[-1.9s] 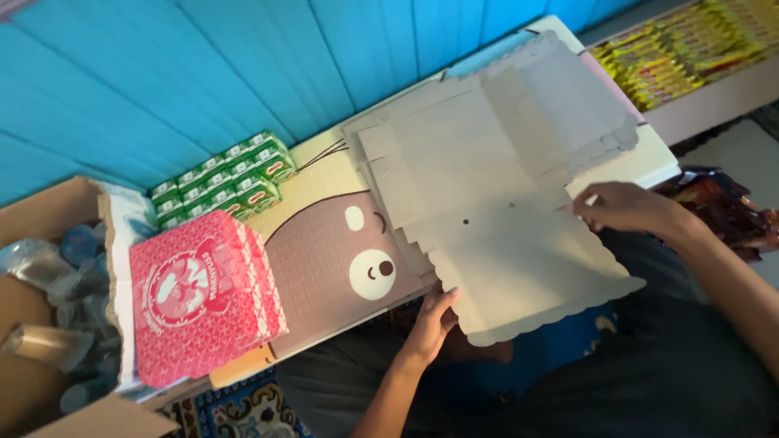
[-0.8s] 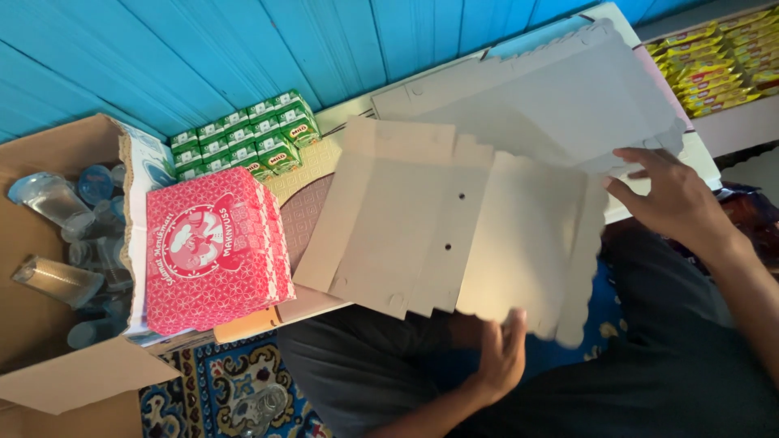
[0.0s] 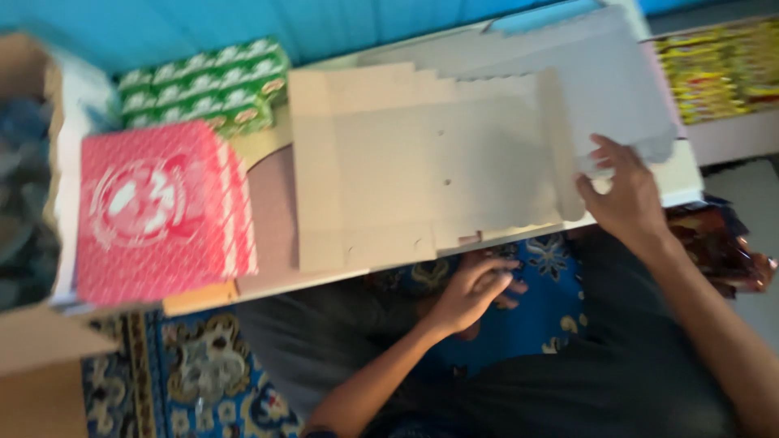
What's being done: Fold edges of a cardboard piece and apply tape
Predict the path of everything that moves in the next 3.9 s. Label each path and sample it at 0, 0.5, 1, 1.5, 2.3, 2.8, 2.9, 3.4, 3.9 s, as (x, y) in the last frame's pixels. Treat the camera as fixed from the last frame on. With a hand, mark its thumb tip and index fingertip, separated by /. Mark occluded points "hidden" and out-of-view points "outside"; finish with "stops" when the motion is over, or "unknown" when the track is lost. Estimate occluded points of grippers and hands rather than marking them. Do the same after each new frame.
dark blue smartphone: hidden outside outside (245, 422) (384, 432) (385, 417) (385, 416) stops
left hand: (506, 280)/(519, 262) (278, 409)/(243, 423) outside (289, 414)/(251, 378) outside/(430, 391) (388, 437)/(429, 383) (389, 435)/(430, 381) (387, 434)/(428, 383) (390, 429)/(435, 370)
right hand: (582, 176)/(594, 137) (482, 207)/(474, 186) (381, 275)/(351, 274) (380, 319)/(364, 308) outside/(393, 410) (423, 431)/(393, 393) (422, 429)/(393, 392) (424, 426)/(393, 393) (428, 420)/(397, 390)

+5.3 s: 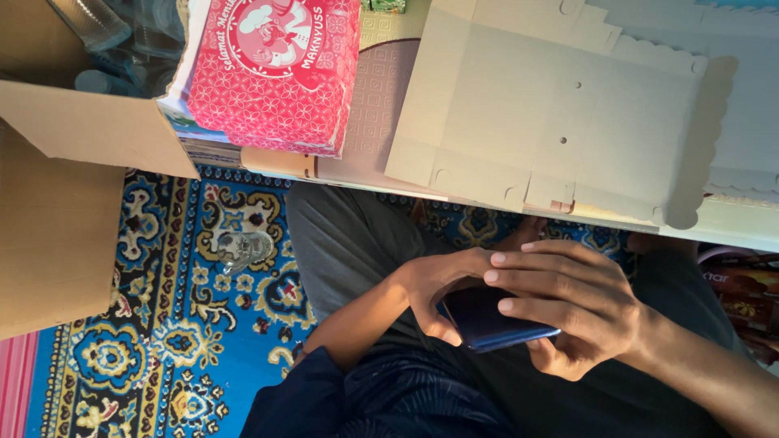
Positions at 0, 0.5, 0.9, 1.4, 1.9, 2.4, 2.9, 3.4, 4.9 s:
dark blue smartphone: (494, 316) (494, 315) (493, 315) (492, 315) (493, 315) (493, 314) (493, 313) (496, 311) (524, 301)
left hand: (461, 339)/(513, 310) (461, 339)/(513, 310) (461, 340)/(512, 310) (460, 338)/(515, 308) (461, 338)/(514, 308) (460, 339)/(512, 308) (461, 337)/(511, 309) (462, 334)/(526, 294) (487, 318)/(572, 288)
right hand: (526, 337)/(502, 303) (523, 338)/(501, 302) (523, 338)/(500, 301) (523, 336)/(501, 304) (524, 337)/(501, 304) (521, 336)/(500, 302) (524, 334)/(500, 301) (525, 330)/(503, 295) (545, 324)/(559, 288)

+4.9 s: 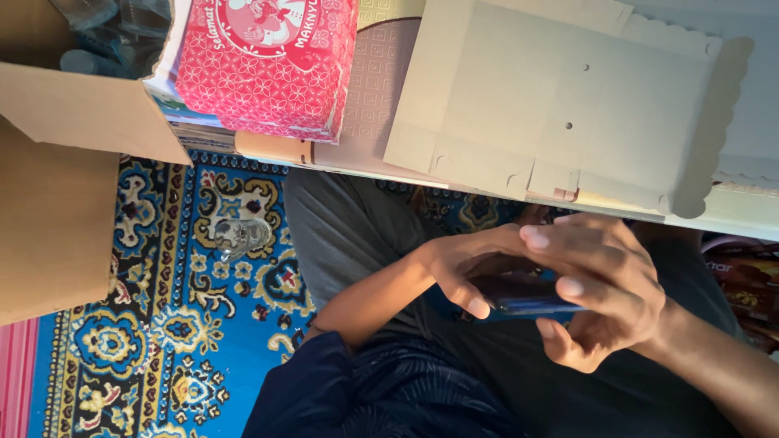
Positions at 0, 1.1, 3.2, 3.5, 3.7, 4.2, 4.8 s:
scalloped cardboard box blank: (570, 95) (570, 95) (570, 95) (570, 95) (570, 95) (551, 93) (555, 92)
dark blue smartphone: (526, 294) (514, 291) hidden (284, 309) (318, 309) hidden hidden
left hand: (486, 310)/(575, 280) (476, 326)/(549, 268) unknown
right hand: (547, 317)/(562, 281) (546, 323)/(535, 267) (694, 152)/(697, 138) (716, 163)/(726, 146) (706, 187)/(701, 176) (673, 217)/(675, 200) (719, 162)/(733, 159)

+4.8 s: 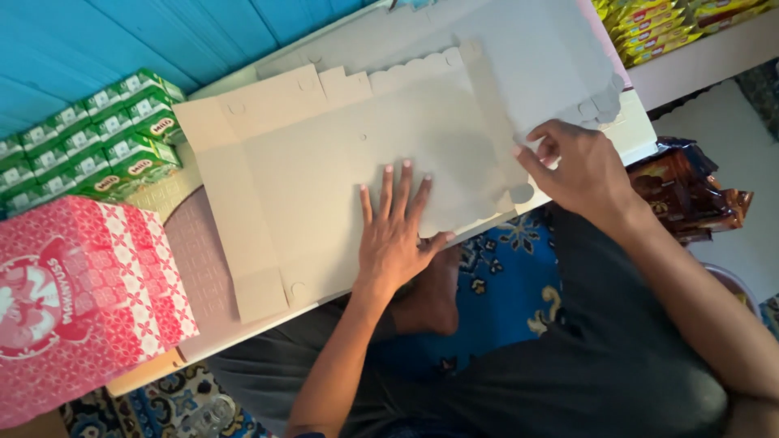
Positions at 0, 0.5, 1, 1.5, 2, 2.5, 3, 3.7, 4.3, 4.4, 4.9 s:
left hand: (456, 235)/(429, 178) (454, 231)/(429, 178) (454, 235)/(428, 177) (466, 149)/(455, 109) (452, 88)/(468, 48) (459, 87)/(470, 46) (463, 80)/(472, 44) (468, 82)/(476, 38) (467, 79)/(453, 27) (448, 72)/(431, 25) (439, 78)/(440, 56)
right hand: (520, 154)/(531, 142) (503, 187)/(504, 135) (510, 179)/(503, 134) (506, 179)/(499, 131) (505, 172)/(498, 130) (506, 186)/(497, 128) (510, 187)/(508, 130) (519, 179)/(510, 141) (507, 142)/(511, 120) (500, 114)/(502, 92) (486, 61)/(478, 52)

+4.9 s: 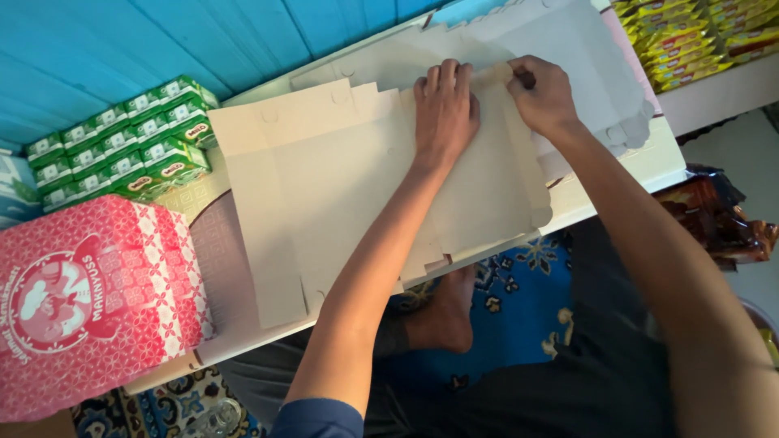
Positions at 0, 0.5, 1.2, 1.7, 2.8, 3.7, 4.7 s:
scalloped cardboard box blank: (383, 184) (382, 183) (394, 182) (400, 174) (387, 183) stops
left hand: (466, 95)/(468, 75) (469, 91)/(468, 72) (482, 82)/(473, 65) (314, 79)/(289, 73) (384, 146)/(340, 130) (355, 296)/(356, 254) (312, 400)/(313, 356)
right hand: (513, 81)/(505, 72) (511, 80)/(506, 78) (495, 85)/(505, 67) (500, 91)/(513, 69) (526, 153)/(518, 117) (547, 270)/(538, 234) (567, 236)/(554, 203)

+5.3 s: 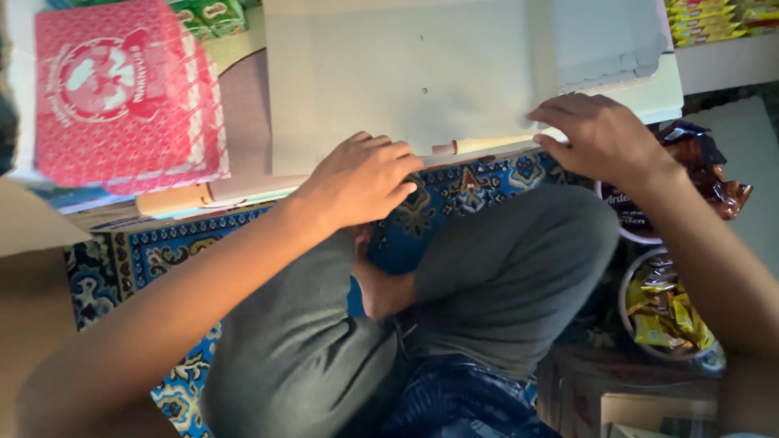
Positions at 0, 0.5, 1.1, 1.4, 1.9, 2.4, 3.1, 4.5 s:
scalloped cardboard box blank: (414, 66) (417, 66) (404, 82) (400, 73) (406, 74) (401, 78) (409, 77) (405, 55)
left hand: (413, 186)/(421, 167) (459, 148)/(458, 132) (461, 144)/(472, 105) (463, 139)/(472, 107) (461, 129)/(477, 95) (449, 123)/(472, 84) (461, 133)/(478, 87) (458, 127)/(461, 112)
right hand: (539, 138)/(527, 116) (523, 133)/(527, 108) (585, 224)/(586, 201) (559, 272)/(561, 256) (557, 229)/(559, 213) (557, 178)/(560, 170) (581, 192)/(576, 194) (528, 109)/(529, 89)

